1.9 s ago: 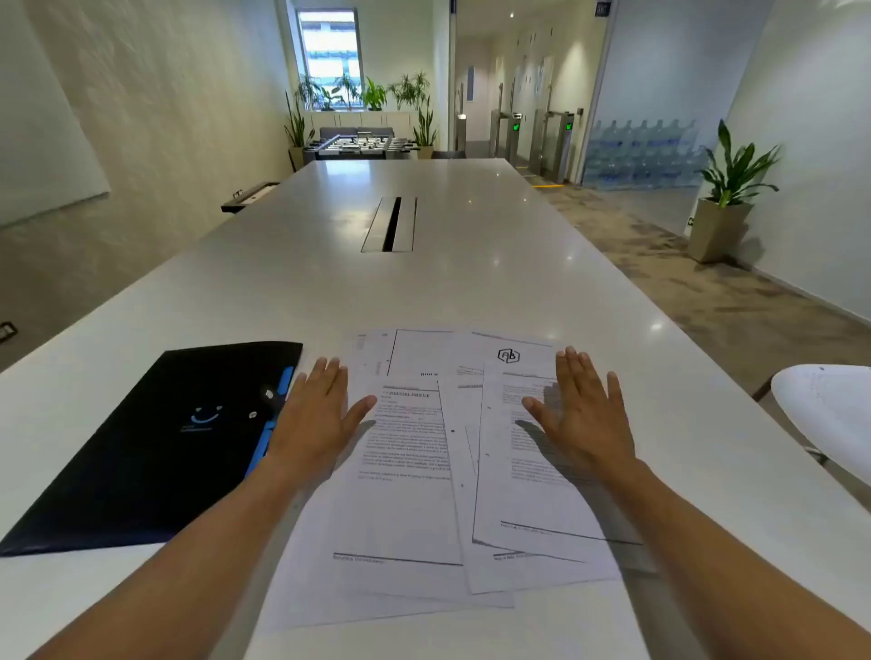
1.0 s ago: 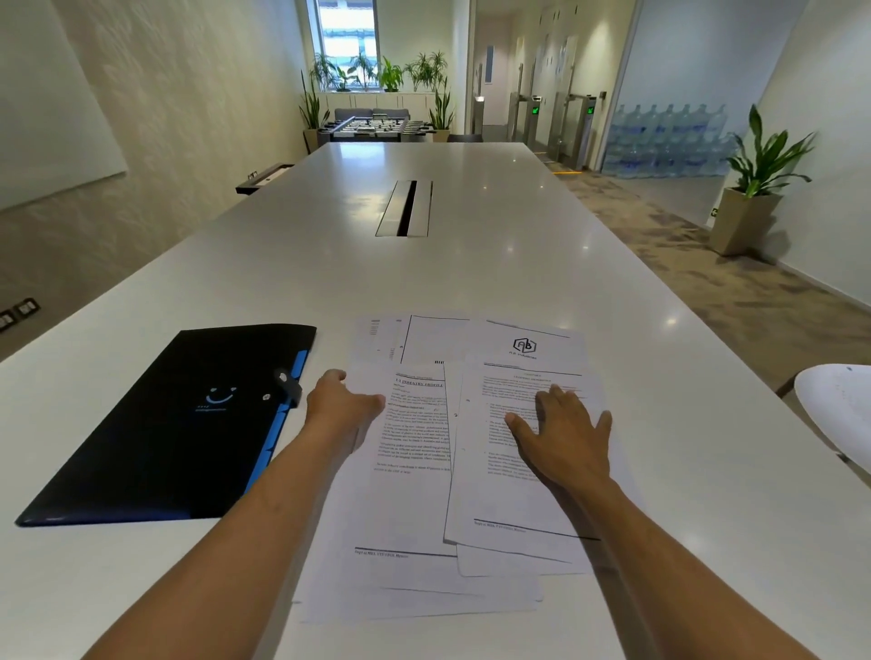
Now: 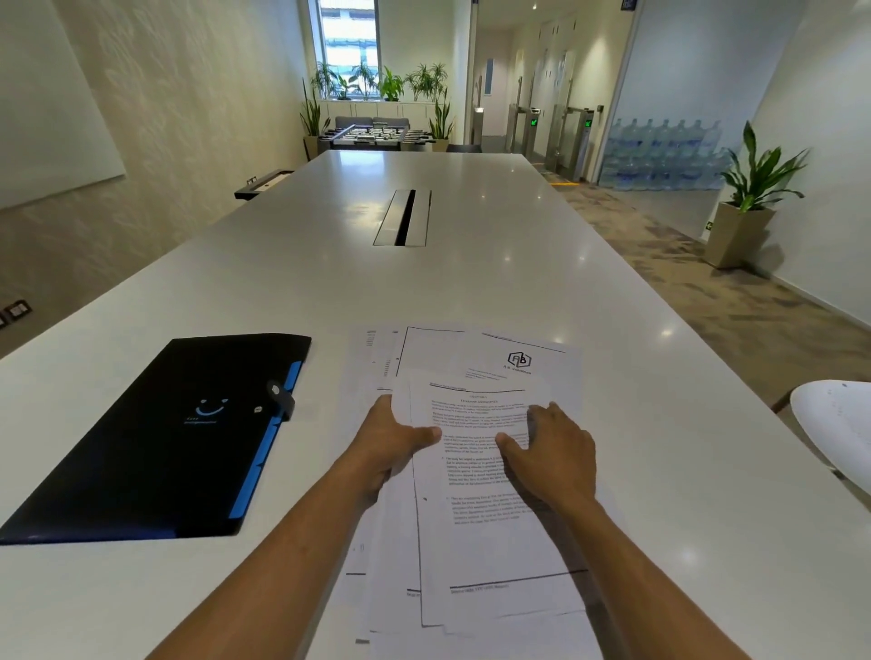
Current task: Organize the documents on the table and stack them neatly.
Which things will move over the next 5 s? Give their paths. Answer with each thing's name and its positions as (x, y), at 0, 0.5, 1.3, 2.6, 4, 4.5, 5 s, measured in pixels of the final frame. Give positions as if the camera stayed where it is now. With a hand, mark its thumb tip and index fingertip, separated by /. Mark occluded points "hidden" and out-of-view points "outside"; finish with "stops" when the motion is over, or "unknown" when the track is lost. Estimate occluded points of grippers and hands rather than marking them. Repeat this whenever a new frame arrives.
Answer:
stack of white printed documents: (472, 487) (482, 437) (482, 346) (464, 451) (456, 451) (447, 451) (429, 448)
left hand: (442, 434)/(432, 403) (430, 387)/(417, 349) (432, 334)/(409, 297) (404, 411)/(354, 386) (409, 423)/(368, 406) (399, 415)/(352, 387) (379, 400)/(349, 390)
right hand: (499, 429)/(523, 415) (540, 382)/(568, 366) (523, 363)/(556, 315) (524, 430)/(528, 412) (499, 437)/(526, 416) (481, 433)/(506, 407) (468, 433)/(489, 402)

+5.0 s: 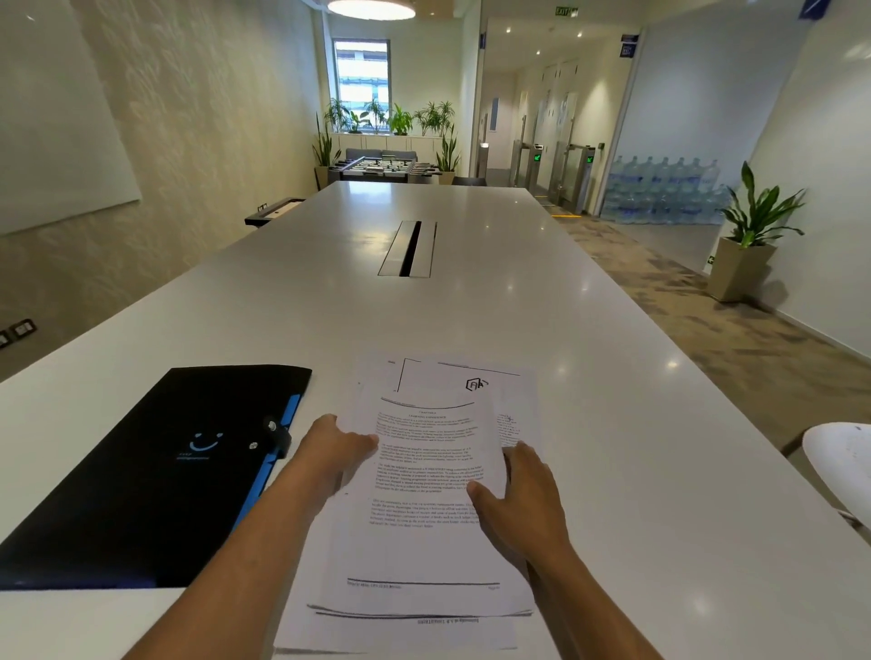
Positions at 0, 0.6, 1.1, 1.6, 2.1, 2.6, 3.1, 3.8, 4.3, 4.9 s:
stack of white printed documents: (429, 493) (446, 488) (453, 461) (429, 473) (468, 363) (472, 338) (469, 354) (467, 354) (466, 355) (460, 348)
left hand: (379, 438)/(348, 427) (409, 446)/(391, 419) (417, 411)/(397, 362) (418, 410)/(412, 367) (418, 354)/(396, 314) (410, 316)/(378, 285) (422, 323)/(383, 285) (411, 275)/(402, 229) (409, 345)/(391, 319) (403, 388)/(385, 364)
right hand: (470, 477)/(492, 444) (490, 470)/(511, 433) (515, 425)/(512, 416) (488, 446)/(487, 429) (528, 391)/(524, 368) (530, 338)/(557, 307) (516, 347)/(548, 309) (520, 292)/(555, 236) (514, 377)/(531, 338) (507, 420)/(518, 380)

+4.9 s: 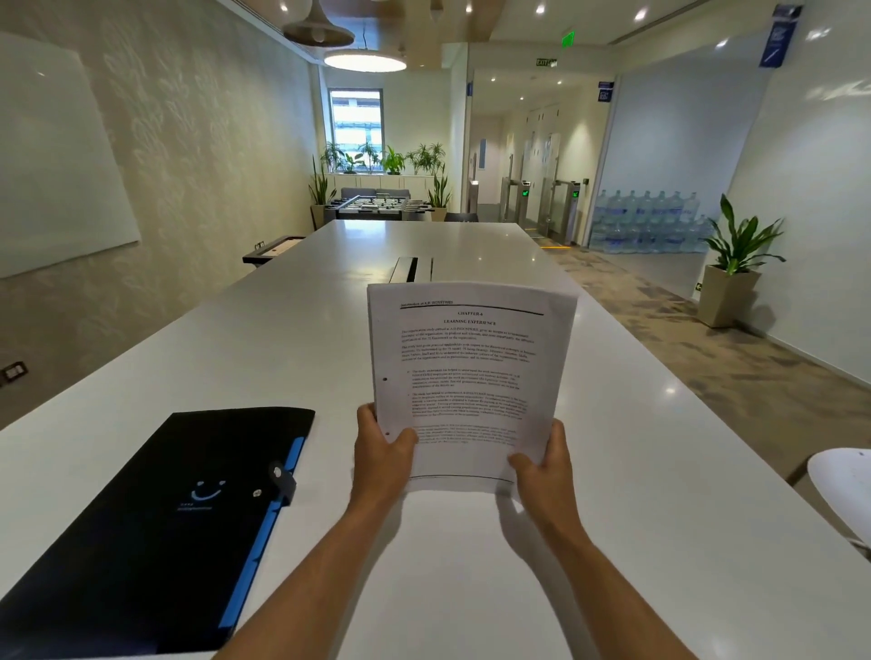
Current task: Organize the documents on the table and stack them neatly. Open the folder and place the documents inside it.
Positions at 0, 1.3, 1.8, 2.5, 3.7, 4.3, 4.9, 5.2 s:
stack of white printed documents: (465, 388) (428, 473) stops
black folder with blue dividers and smiley logo: (174, 520) (174, 520) (174, 520) (159, 528) (201, 485) (226, 480) (242, 485) (245, 486)
left hand: (410, 429)/(391, 405) (382, 487)/(359, 455) (360, 493)/(337, 470) (257, 513)/(231, 484) (275, 451)/(209, 405) (234, 435)/(260, 373) (301, 454)/(300, 468) (361, 480)/(318, 476)
right hand: (515, 459)/(524, 419) (488, 510)/(492, 486) (481, 505)/(500, 460) (264, 498)/(267, 452) (309, 441)/(298, 428) (328, 440)/(324, 424) (392, 441)/(407, 416) (469, 452)/(500, 439)

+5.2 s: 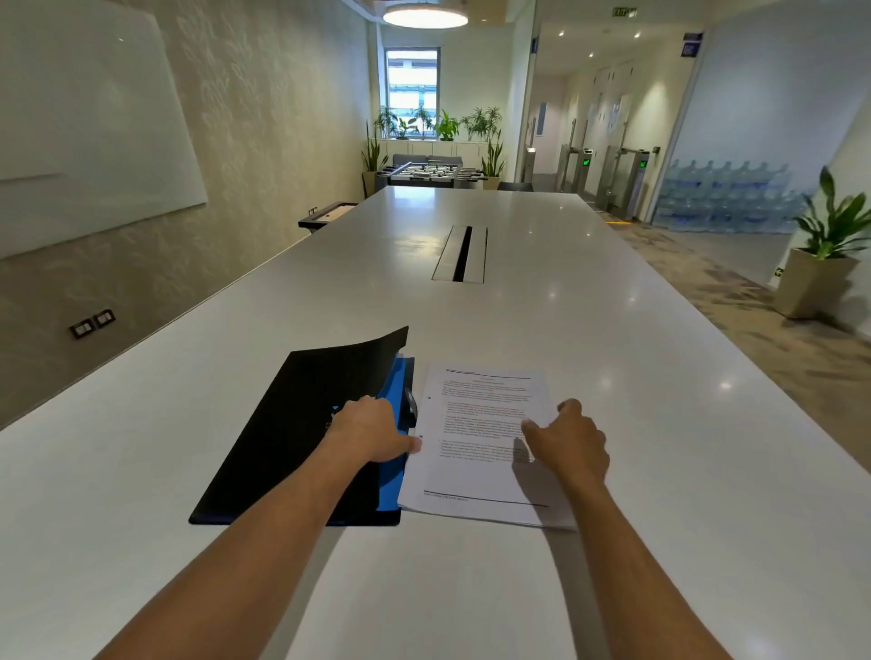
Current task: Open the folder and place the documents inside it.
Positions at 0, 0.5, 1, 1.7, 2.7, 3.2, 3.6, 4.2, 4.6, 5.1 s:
stack of white printed documents: (485, 438) (482, 438) (477, 438) (480, 437) (526, 339) (512, 384) (466, 410) (473, 436) (475, 449) (485, 458)
black folder with blue dividers and smiley logo: (316, 433) (316, 432) (315, 432) (316, 432) (331, 431) (349, 428) (360, 428) (408, 442) (415, 445) (417, 445)
left hand: (420, 439)/(379, 431) (416, 453)/(382, 434) (414, 453)/(380, 433) (415, 451)/(381, 433) (393, 427)/(390, 422) (397, 415)/(399, 409) (424, 414)/(423, 414) (473, 420)/(463, 403) (483, 418)/(476, 412) (489, 428)/(490, 404)
right hand: (529, 422)/(561, 413) (530, 427)/(548, 438) (527, 428)/(557, 409) (530, 419)/(544, 424) (579, 350)/(599, 330) (560, 396)/(573, 376) (504, 393)/(517, 372) (452, 416)/(474, 400) (461, 451)/(469, 434) (483, 436)/(489, 410)

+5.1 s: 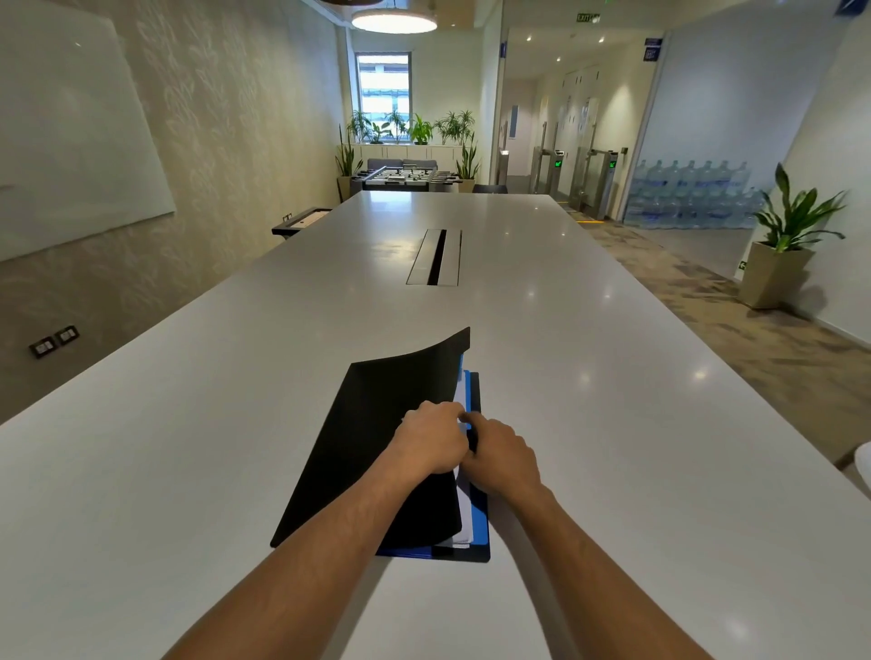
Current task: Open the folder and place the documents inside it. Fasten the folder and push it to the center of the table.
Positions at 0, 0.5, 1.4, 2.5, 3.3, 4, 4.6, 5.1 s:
black folder with blue dividers and smiley logo: (389, 452) (389, 451) (402, 452) (400, 451) (412, 453) (404, 362) (403, 327) (405, 317)
left hand: (461, 431)/(463, 407) (459, 426)/(459, 401) (455, 448)/(450, 433) (458, 454)/(461, 425) (365, 435)/(331, 422) (352, 356)/(354, 344) (365, 321)/(363, 315) (369, 312)/(367, 308)
right hand: (456, 439)/(462, 413) (466, 448)/(470, 430) (483, 438)/(478, 417) (459, 452)/(461, 428) (472, 453)/(488, 448) (447, 381)/(469, 359) (439, 335)/(452, 326) (442, 323)/(455, 322)

